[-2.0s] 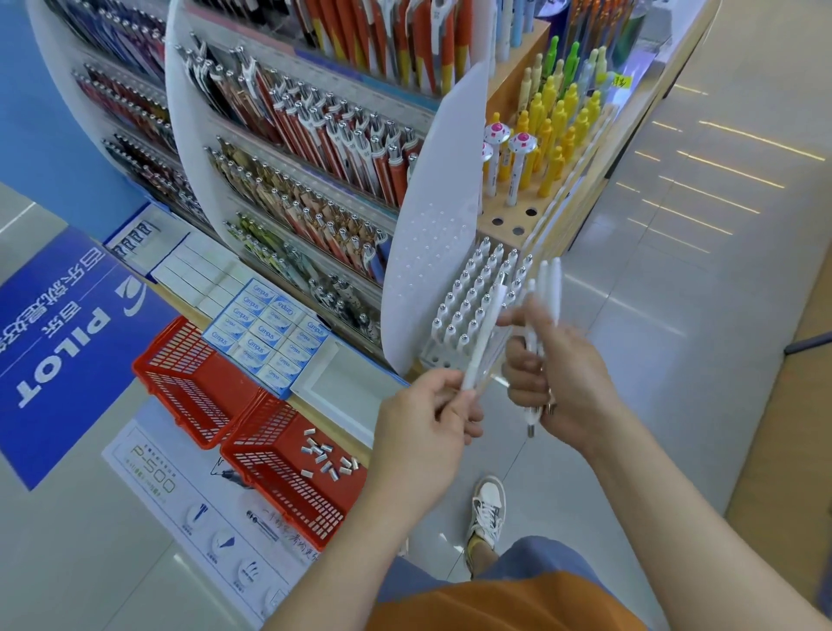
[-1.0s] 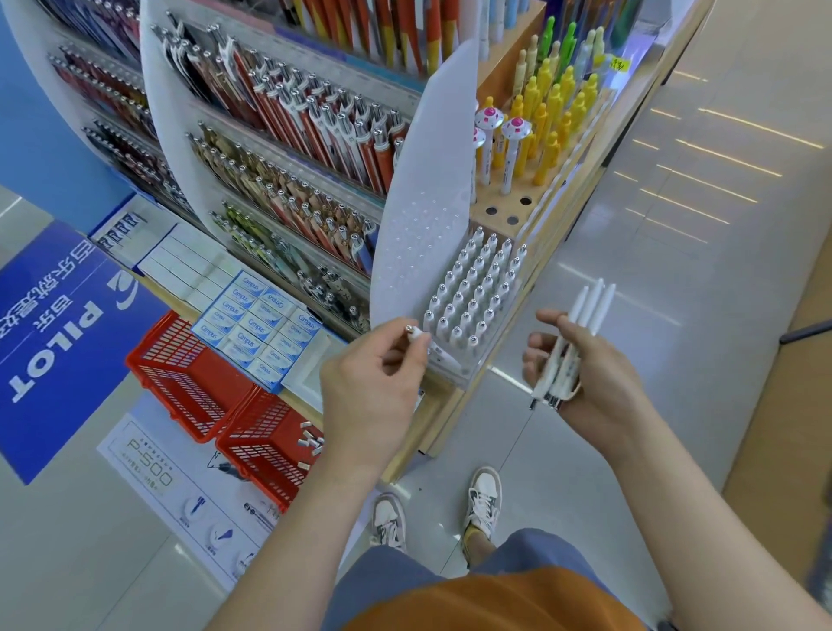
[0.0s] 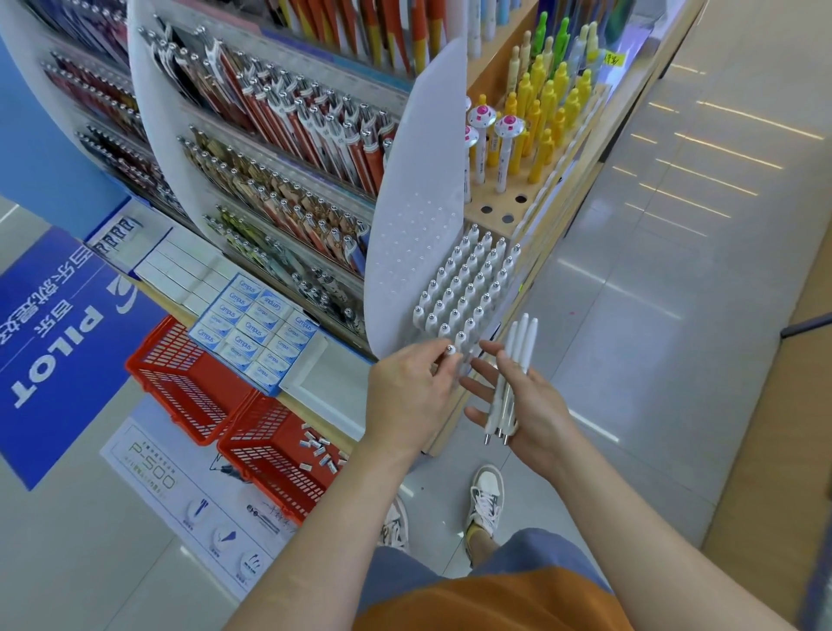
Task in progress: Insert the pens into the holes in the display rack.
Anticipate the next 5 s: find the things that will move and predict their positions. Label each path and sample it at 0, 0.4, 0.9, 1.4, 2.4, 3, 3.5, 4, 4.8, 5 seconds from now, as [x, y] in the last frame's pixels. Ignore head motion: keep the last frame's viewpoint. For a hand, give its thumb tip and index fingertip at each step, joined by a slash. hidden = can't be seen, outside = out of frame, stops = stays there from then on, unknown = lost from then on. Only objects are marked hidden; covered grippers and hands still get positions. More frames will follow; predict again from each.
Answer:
white pen: [501, 377] [496, 362] [452, 349] [444, 371] [428, 349] hidden hidden hidden [436, 343] [436, 343]
white pen: [512, 375] [512, 355] [558, 321] [468, 315] [519, 319] [477, 328] [458, 346] [436, 393] [400, 338] [408, 341]
white pen: [523, 375] [525, 356] [570, 323] [487, 316] [543, 331] [523, 329] [523, 313] [465, 342] [514, 323] [516, 322]
left hand: [458, 351]/[454, 355] [477, 338]/[467, 319] [414, 355]/[414, 345] [458, 348]/[445, 344] [439, 347]/[435, 348] [432, 344]/[438, 310] [448, 376]/[450, 370] [435, 369]/[435, 363] [406, 336]/[401, 344] [413, 341]/[411, 346]
right hand: [495, 350]/[476, 342] [485, 351]/[469, 379] [519, 329]/[509, 338] [423, 392]/[444, 380] [511, 335]/[478, 328] [482, 342]/[459, 345] [459, 343]/[442, 346] [423, 395]/[427, 396] [508, 328]/[474, 333] [511, 331]/[477, 333]

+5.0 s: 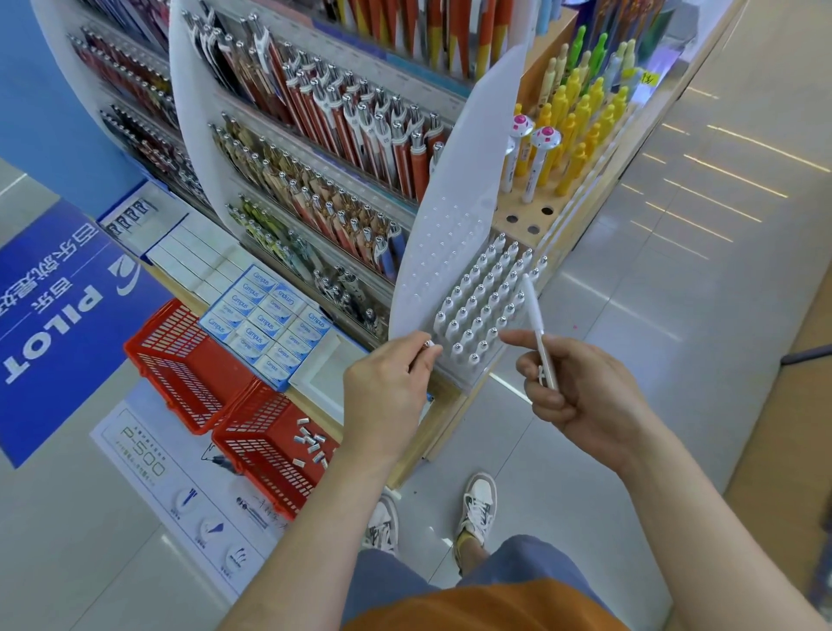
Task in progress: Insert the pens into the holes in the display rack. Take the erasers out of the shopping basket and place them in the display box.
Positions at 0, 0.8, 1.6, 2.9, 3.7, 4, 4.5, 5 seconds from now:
white pen: [539, 334] [505, 361] [378, 336] [434, 340] [428, 329] hidden hidden hidden
handful of Pilot erasers: hidden hidden hidden hidden hidden hidden [214, 479] [310, 452]
left hand: [435, 346]/[432, 352] [486, 375]/[486, 353] [330, 331]/[336, 315] [431, 353]/[433, 338] [408, 406]/[412, 405] [286, 454]/[299, 463] [169, 523]/[180, 511] [311, 460]/[313, 448]
right hand: [535, 343]/[500, 344] [491, 351]/[476, 359] [498, 354]/[498, 374] [467, 385]/[500, 342] [460, 376]/[493, 346] [437, 375]/[429, 388] [255, 515]/[250, 502] [329, 454]/[335, 431]

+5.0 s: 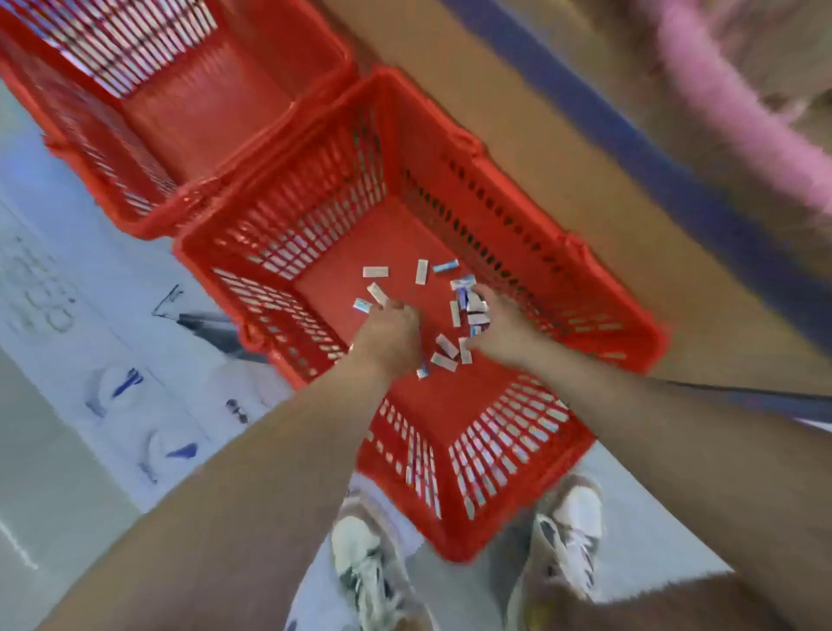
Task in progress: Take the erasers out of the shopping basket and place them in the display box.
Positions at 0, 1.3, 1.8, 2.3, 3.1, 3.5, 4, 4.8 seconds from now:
handful of Pilot erasers: [408, 332] [418, 265] [450, 210] hidden hidden hidden hidden hidden
left hand: [417, 349]/[416, 324] [434, 238]/[431, 248] outside/[542, 4] unknown
right hand: [462, 343]/[471, 297] [430, 243]/[421, 237] [559, 28]/[482, 12] unknown

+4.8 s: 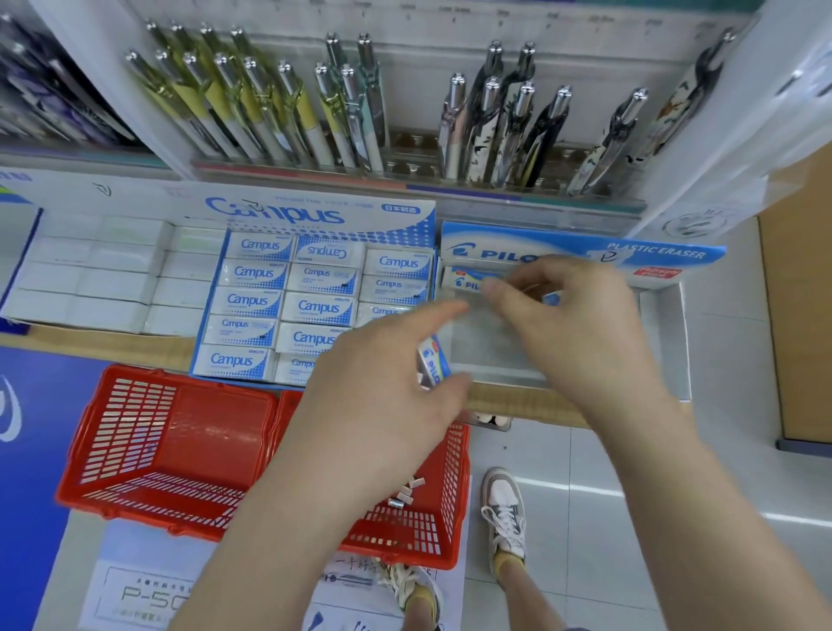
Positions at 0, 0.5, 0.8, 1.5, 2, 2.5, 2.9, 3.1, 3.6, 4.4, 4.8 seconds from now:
blue and white Pilot eraser: hidden [539, 285] [513, 290] [477, 302] [464, 308] [470, 302] [483, 299] stops
blue and white Pilot eraser: hidden [563, 340] [557, 365] hidden hidden hidden [545, 331] [532, 323] [504, 326] [470, 329] [468, 317]
handful of Pilot erasers: [433, 363] [465, 349] [465, 349] [414, 315] [418, 321] [419, 314] [434, 343] [461, 378] [423, 366] [422, 332] [417, 323]
left hand: [477, 371]/[486, 301] [551, 338]/[532, 333] [529, 334]/[529, 348] [442, 303]/[433, 305] [444, 307]/[431, 312] [454, 299]/[425, 317] [519, 337]/[470, 336] [568, 371]/[512, 358] [497, 354]/[503, 323] [456, 324]/[450, 280] [452, 316]/[441, 299]
right hand: [486, 277]/[495, 295] [546, 284]/[526, 235] [510, 283]/[476, 289] [485, 289]/[502, 339] [480, 285]/[494, 318] [460, 303]/[488, 302] [531, 303]/[530, 251] [531, 293]/[519, 234] [499, 319]/[483, 299] [469, 347]/[477, 322] [471, 333]/[480, 307]

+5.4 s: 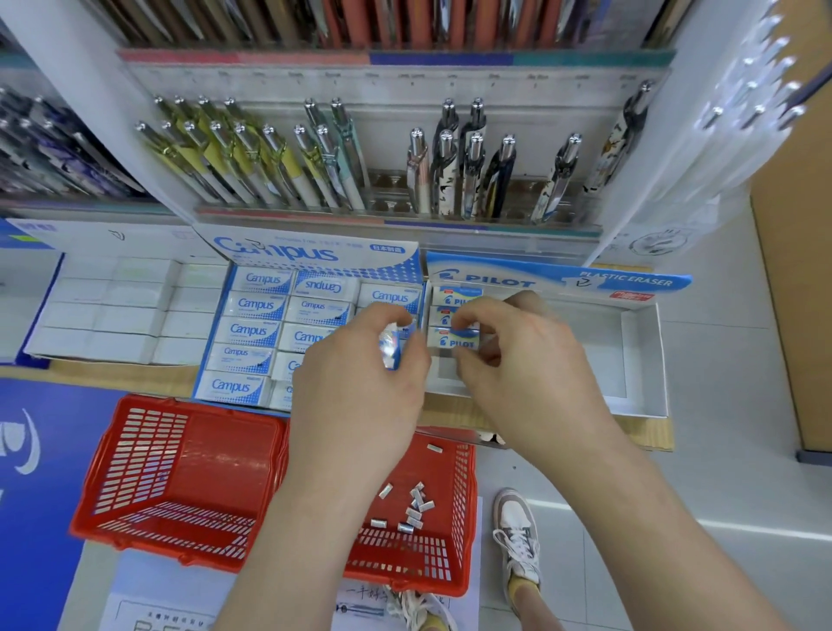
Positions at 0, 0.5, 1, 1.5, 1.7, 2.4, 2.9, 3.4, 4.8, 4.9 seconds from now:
blue and white Pilot eraser: hidden [430, 355] [515, 335] [477, 359] [470, 354] [446, 358] hidden hidden [447, 364] [447, 364]
blue and white Pilot eraser: hidden hidden hidden hidden hidden hidden [435, 374] [492, 344] [463, 380] [457, 381]
handful of Pilot erasers: [393, 343] [405, 358] [413, 365] [399, 378] [372, 364] [391, 358] [420, 410] hidden [387, 392] [387, 389]
left hand: [429, 320]/[424, 314] [391, 304]/[393, 294] [478, 338]/[476, 313] [463, 363]/[466, 332] [428, 349]/[415, 325] [431, 349]/[417, 351] [438, 315]/[446, 311] [469, 331]/[485, 311] [429, 377]/[437, 355] [424, 375]/[435, 363]
right hand: [461, 346]/[446, 324] [418, 393]/[421, 361] [505, 337]/[501, 302] [480, 386]/[486, 352] [477, 369]/[476, 342] [453, 368]/[470, 366] [444, 353]/[411, 331] [487, 341]/[486, 306] [481, 390]/[461, 372] [482, 387]/[458, 374]

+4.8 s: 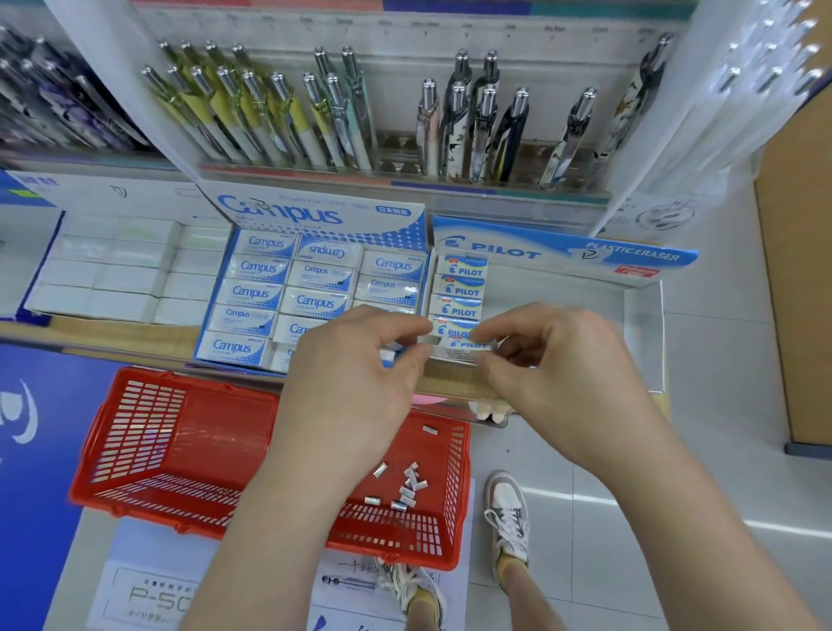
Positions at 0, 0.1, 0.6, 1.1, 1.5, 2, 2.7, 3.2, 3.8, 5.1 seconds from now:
blue and white Pilot eraser: [465, 343] [459, 345] [452, 349] [455, 351] [478, 367] [478, 367] [478, 367] [478, 367] [478, 367] hidden
blue and white Pilot eraser: hidden hidden hidden hidden hidden [493, 353] [534, 308] [514, 288] [517, 281] [517, 281]
handful of Pilot erasers: [389, 355] [389, 353] [399, 359] [410, 366] [420, 372] hidden hidden hidden hidden [465, 341]
left hand: [431, 342]/[439, 320] [426, 341]/[437, 329] [436, 352]/[442, 343] [432, 369]/[431, 375] [470, 322]/[480, 334] [482, 296]/[532, 309] [491, 298]/[497, 287] [434, 304]/[435, 271] [445, 287]/[464, 257] [517, 322]/[535, 325]
right hand: [482, 357]/[463, 339] [483, 354]/[460, 341] [468, 347]/[477, 342] [459, 334]/[468, 334] [516, 324]/[510, 327] [478, 390]/[475, 325] [530, 328]/[533, 294] [531, 302]/[536, 283] [541, 294]/[538, 292] [527, 358]/[534, 309]

